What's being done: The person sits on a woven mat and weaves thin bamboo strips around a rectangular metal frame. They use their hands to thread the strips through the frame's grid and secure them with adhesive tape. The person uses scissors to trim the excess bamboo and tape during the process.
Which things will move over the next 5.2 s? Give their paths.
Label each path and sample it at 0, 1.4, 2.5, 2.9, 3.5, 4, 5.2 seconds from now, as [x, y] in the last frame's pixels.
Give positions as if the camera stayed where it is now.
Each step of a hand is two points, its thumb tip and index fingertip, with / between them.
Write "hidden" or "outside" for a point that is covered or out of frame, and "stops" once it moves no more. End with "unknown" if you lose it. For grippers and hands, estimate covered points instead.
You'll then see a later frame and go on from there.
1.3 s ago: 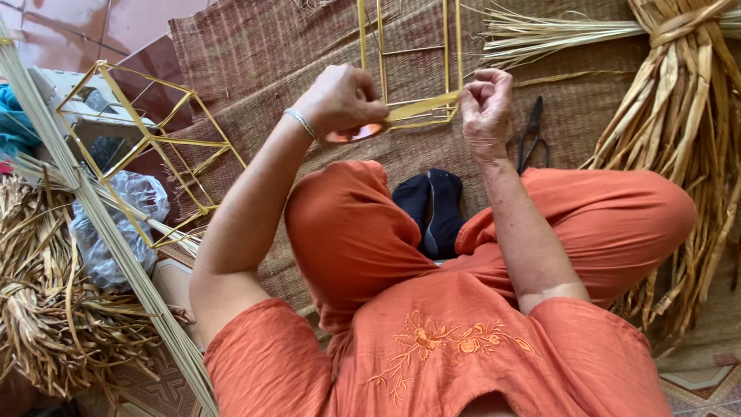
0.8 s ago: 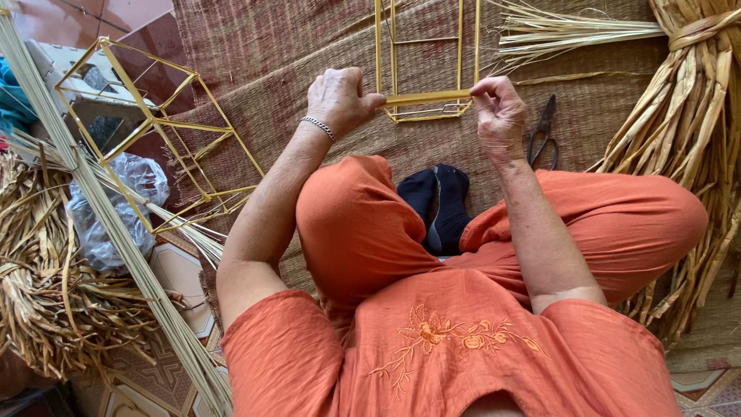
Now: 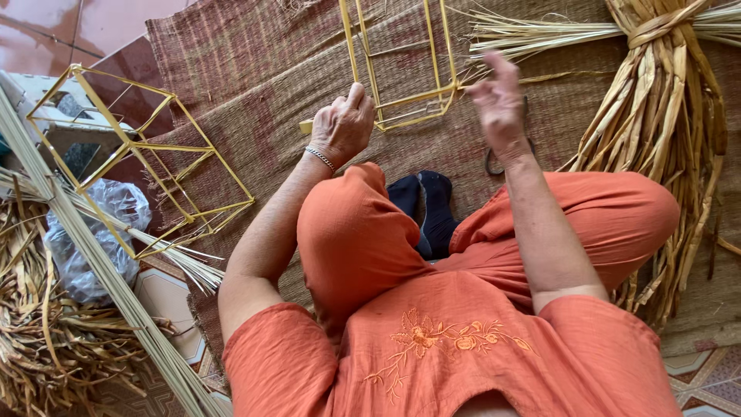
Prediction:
yellow rectangular metal frame: [396, 41] [385, 23] stops
roll of tan adhesive tape: [313, 126] hidden [362, 132] [366, 137] [386, 141] [348, 91] [317, 60]
black scissors: [509, 145] [414, 140] [395, 134] [389, 130] [508, 115] [484, 96] [484, 96]
left hand: [372, 109]/[364, 109] [371, 98]/[367, 98] [370, 101]/[369, 102] [373, 110]/[371, 110] [398, 130]/[395, 127] [355, 78]/[356, 77] [326, 50]/[324, 46]
right hand: [480, 83]/[484, 69] [413, 137]/[403, 143] [389, 134]/[393, 123] [385, 136]/[392, 133] [497, 121]/[519, 116] [456, 63]/[457, 62] outside

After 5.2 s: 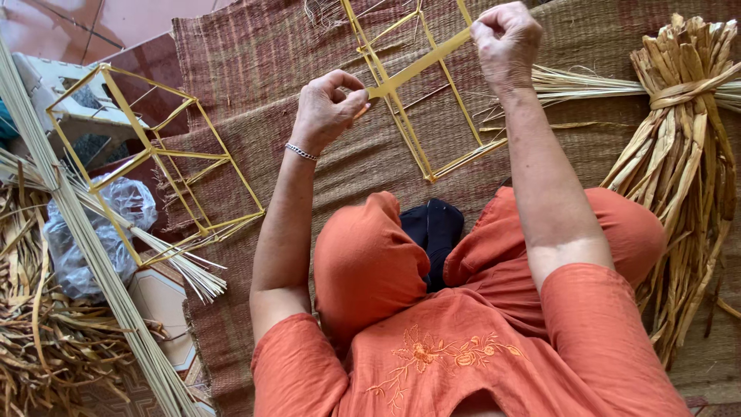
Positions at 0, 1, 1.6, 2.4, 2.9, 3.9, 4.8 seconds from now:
yellow rectangular metal frame: [421, 70] [421, 70] [426, 66] [425, 59] [422, 63] [411, 83] [406, 84]
roll of tan adhesive tape: [353, 101] [352, 101] hidden hidden [349, 116] [406, 82] [294, 120]
left hand: [364, 93]/[362, 88] [366, 94]/[364, 90] [395, 81]/[384, 81] [391, 81]/[383, 61] [362, 124]/[357, 115] [420, 58]/[414, 68] [353, 99]/[325, 98]
right hand: [479, 20]/[481, 24] [472, 19]/[475, 24] [465, 29]/[462, 30] [397, 69]/[396, 63] [388, 80]/[397, 82] [473, 66]/[474, 69] [466, 66]/[473, 59]

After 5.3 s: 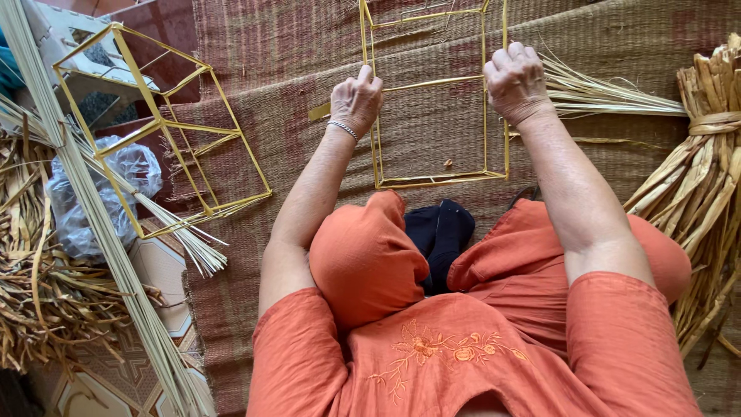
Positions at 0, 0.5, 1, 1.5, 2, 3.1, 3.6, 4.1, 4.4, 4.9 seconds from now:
yellow rectangular metal frame: [437, 81] [444, 84] [453, 81] [428, 62] [457, 55] [459, 51] [456, 47] [463, 54] [464, 56] [446, 48]
roll of tan adhesive tape: [324, 110] [328, 120] [346, 108] [440, 43] [420, 28] [353, 70] [355, 78] [363, 84] [377, 85] [401, 88]
left hand: [377, 90]/[371, 91] [384, 101]/[377, 73] [351, 119]/[346, 105] [414, 25]/[429, 36] [446, 44]/[419, 44] [416, 45]/[413, 47] [415, 48]/[411, 52] [420, 56]/[416, 59] [428, 54]/[417, 55] [420, 40]/[410, 40]
right hand: [496, 67]/[498, 78] [415, 88]/[409, 83] [378, 92]/[382, 92] [464, 39]/[463, 40] [512, 43]/[511, 42] [502, 34]/[508, 40] [518, 1]/outside outside [519, 64]/[513, 24] [529, 125]/[545, 90]

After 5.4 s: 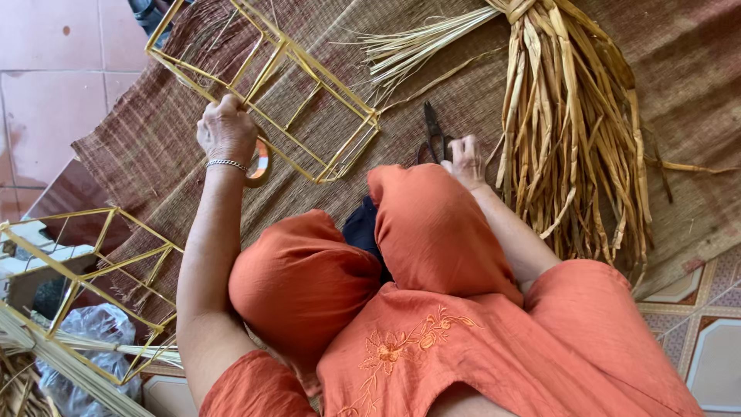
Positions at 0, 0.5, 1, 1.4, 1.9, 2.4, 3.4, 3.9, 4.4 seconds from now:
yellow rectangular metal frame: [264, 87] [288, 76] [268, 81] [280, 81] stops
roll of tan adhesive tape: [254, 162] [261, 131] [247, 140] [252, 133] [254, 138] [256, 138] [276, 161] [265, 157] [248, 147]
black scissors: [437, 139] [404, 115] [332, 63] [263, 126] [262, 130] [262, 127] [417, 15] [440, 104] hidden
left hand: [244, 111]/[241, 109] [254, 104]/[225, 81] [244, 107]/[244, 104] [250, 102]/[244, 102] [243, 103]/[242, 105] [244, 104]/[245, 105] [274, 122]/[274, 125] [263, 119]/[264, 121] [231, 109]/[246, 105]
right hand: [439, 164]/[449, 144] [437, 154]/[444, 137] [327, 57]/[333, 62] [232, 103]/[283, 129] [233, 106]/[280, 132] [231, 102]/[279, 129] [404, 35]/[414, 16] [445, 120]/[448, 113] [257, 102]/[244, 102]

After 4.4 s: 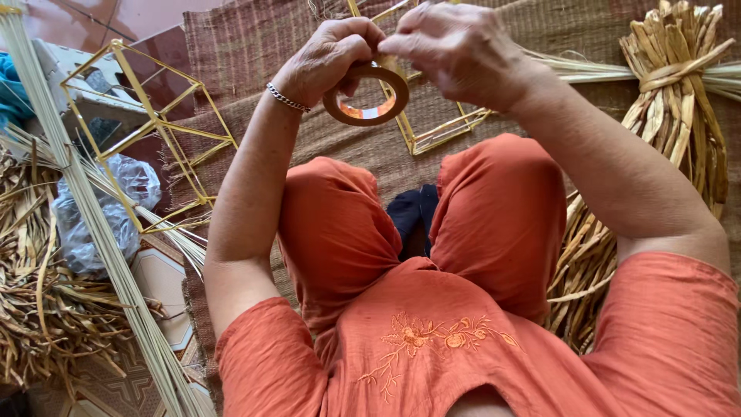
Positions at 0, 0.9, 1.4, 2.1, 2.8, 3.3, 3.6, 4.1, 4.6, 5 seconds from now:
yellow rectangular metal frame: [423, 75] [423, 75] [423, 75] [423, 75] [390, 33] [384, 35] stops
roll of tan adhesive tape: [366, 93] outside outside outside [555, 122] stops
dried tan fiber strip: hidden hidden hidden hidden hidden hidden hidden [656, 109] [415, 4] [397, 155]
left hand: [369, 50]/[383, 53] [338, 19]/outside outside outside [376, 86]/[368, 67] [374, 87]/[370, 69] [378, 88]/[372, 72] [446, 52]/outside [335, 49]/[339, 39] [326, 161]/[328, 160]
right hand: [402, 54]/[391, 49] [358, 5]/outside [365, 15]/outside outside [575, 144]/[588, 129] [607, 181]/[603, 190] [581, 226]/[582, 224] [649, 121]/[643, 116] outside [405, 121]/[428, 110]

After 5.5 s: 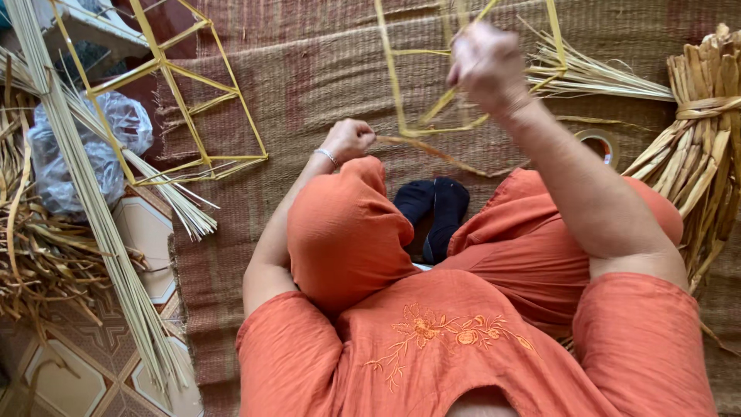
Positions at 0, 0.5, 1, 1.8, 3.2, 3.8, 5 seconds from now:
yellow rectangular metal frame: [469, 41] [403, 64] [386, 65] [386, 66] [394, 60] [394, 61] [399, 67]
dried tan fiber strip: [442, 155] [406, 114] [388, 107] [380, 106] [388, 97] [389, 97] [396, 101]
left hand: [371, 138]/[371, 137] [334, 110]/[339, 102] [318, 112]/[323, 92] [312, 85]/[313, 84] [323, 91]/[314, 78] [326, 92]/[328, 89] [339, 104]/[340, 95]
right hand: [464, 43]/[455, 52] [471, 85]/[456, 91] [448, 132]/[452, 120] [456, 92]/[448, 89] [465, 74]/[461, 67] [469, 73]/[474, 63] [468, 65]/[468, 60]

